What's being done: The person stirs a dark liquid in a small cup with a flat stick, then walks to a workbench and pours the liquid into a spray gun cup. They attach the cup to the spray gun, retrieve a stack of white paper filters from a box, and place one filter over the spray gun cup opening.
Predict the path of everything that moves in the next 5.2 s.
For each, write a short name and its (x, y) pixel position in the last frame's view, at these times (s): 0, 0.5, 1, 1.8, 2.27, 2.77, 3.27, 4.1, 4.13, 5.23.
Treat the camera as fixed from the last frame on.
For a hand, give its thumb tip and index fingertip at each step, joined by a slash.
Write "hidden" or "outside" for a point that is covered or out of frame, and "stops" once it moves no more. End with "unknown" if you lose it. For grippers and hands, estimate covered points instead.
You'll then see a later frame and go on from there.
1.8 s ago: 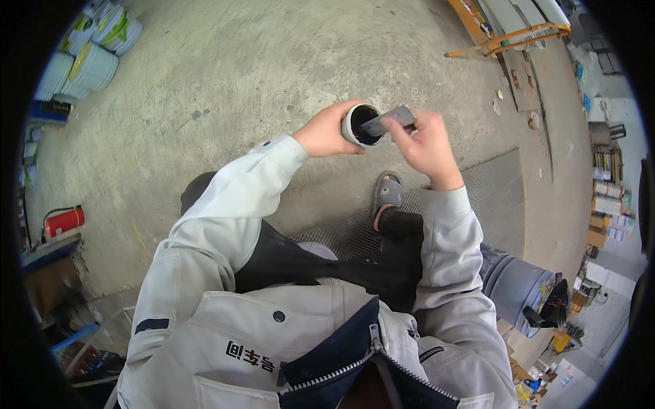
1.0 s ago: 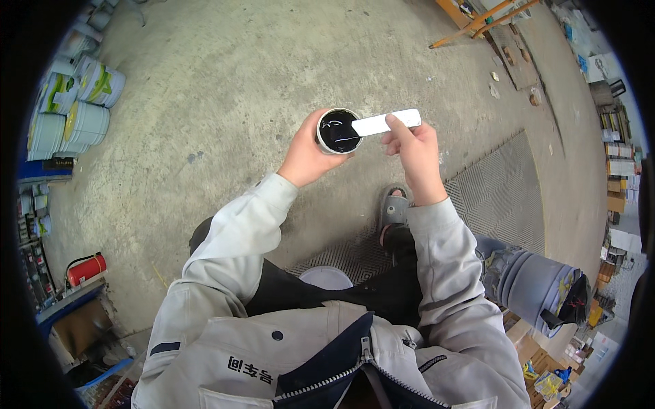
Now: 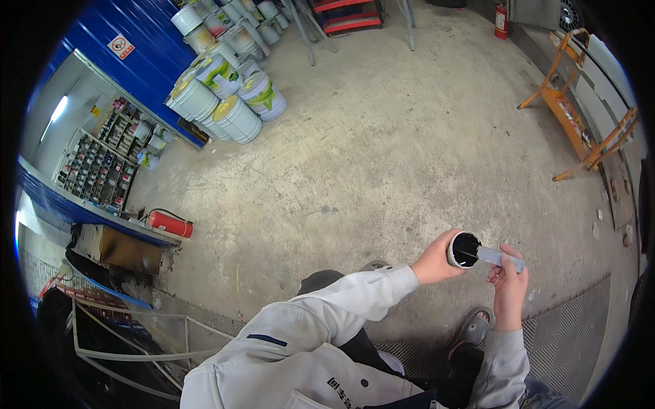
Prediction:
flat metal stirring stick: (495, 257) (495, 255) (501, 249) (499, 250) (501, 245) (505, 245) (512, 243) (509, 244) (509, 245) (502, 250)
right hand: (505, 254)/(500, 250) (506, 253)/(504, 257) (516, 249)/(513, 253) (516, 251)/(513, 252) (521, 249)/(518, 250) (522, 247)/(519, 249) (528, 246)/(523, 248) (525, 247)/(520, 248) (525, 247)/(521, 248) (518, 249)/(514, 251)

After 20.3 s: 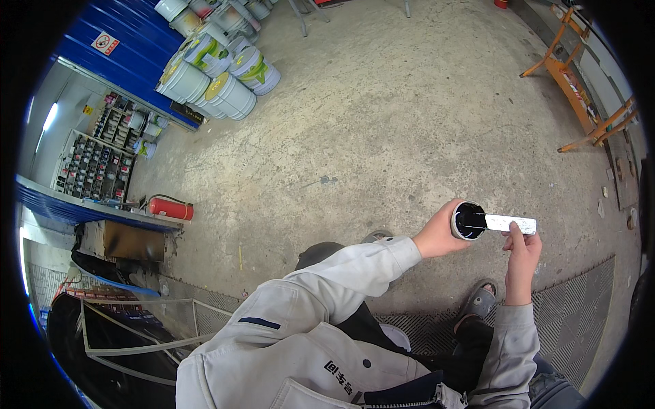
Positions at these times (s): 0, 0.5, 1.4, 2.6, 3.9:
small paper cup: (468, 221) (468, 221) (464, 221) (467, 242) (464, 241)
flat metal stirring stick: (501, 223) (502, 222) (504, 221) (484, 242) (485, 240)
left hand: (471, 244)/(470, 204) (470, 243)/(470, 204) (466, 245)/(469, 210) (464, 264)/(474, 232) (464, 263)/(474, 230)
right hand: (514, 222)/(511, 225) (514, 222)/(511, 224) (511, 221)/(511, 220) (486, 245)/(487, 238) (488, 243)/(492, 239)

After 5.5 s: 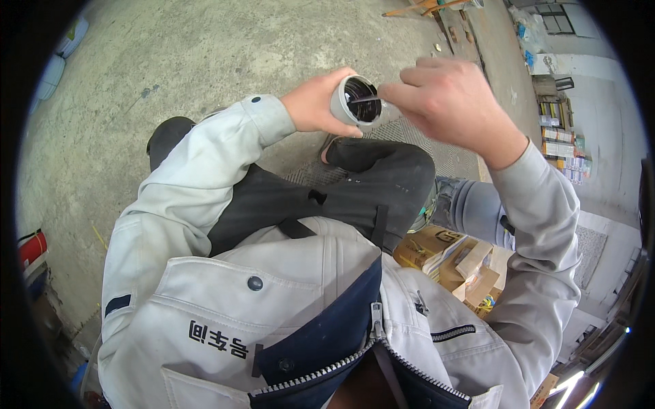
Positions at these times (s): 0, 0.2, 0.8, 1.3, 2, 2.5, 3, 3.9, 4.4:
small paper cup: (356, 101) (358, 116) (356, 112) (364, 114) (358, 100) (358, 98) (356, 87) (352, 79) (351, 76)
flat metal stirring stick: (370, 98) (383, 92) (392, 95) (392, 86) (399, 106) (398, 93) (416, 85) (402, 80) (419, 81)
left hand: (354, 134)/(364, 89) (349, 148)/(370, 99) (349, 143)/(368, 107) (354, 145)/(376, 99) (359, 133)/(372, 89) (360, 133)/(369, 79) (358, 120)/(363, 66) (355, 112)/(357, 61) (356, 108)/(352, 56)
right hand: (405, 102)/(398, 96) (414, 89)/(404, 83) (415, 94)/(410, 85) (423, 82)/(413, 77) (414, 113)/(416, 109) (408, 91)/(413, 104) (445, 84)/(437, 94) (433, 80)/(414, 78) (446, 90)/(438, 87)

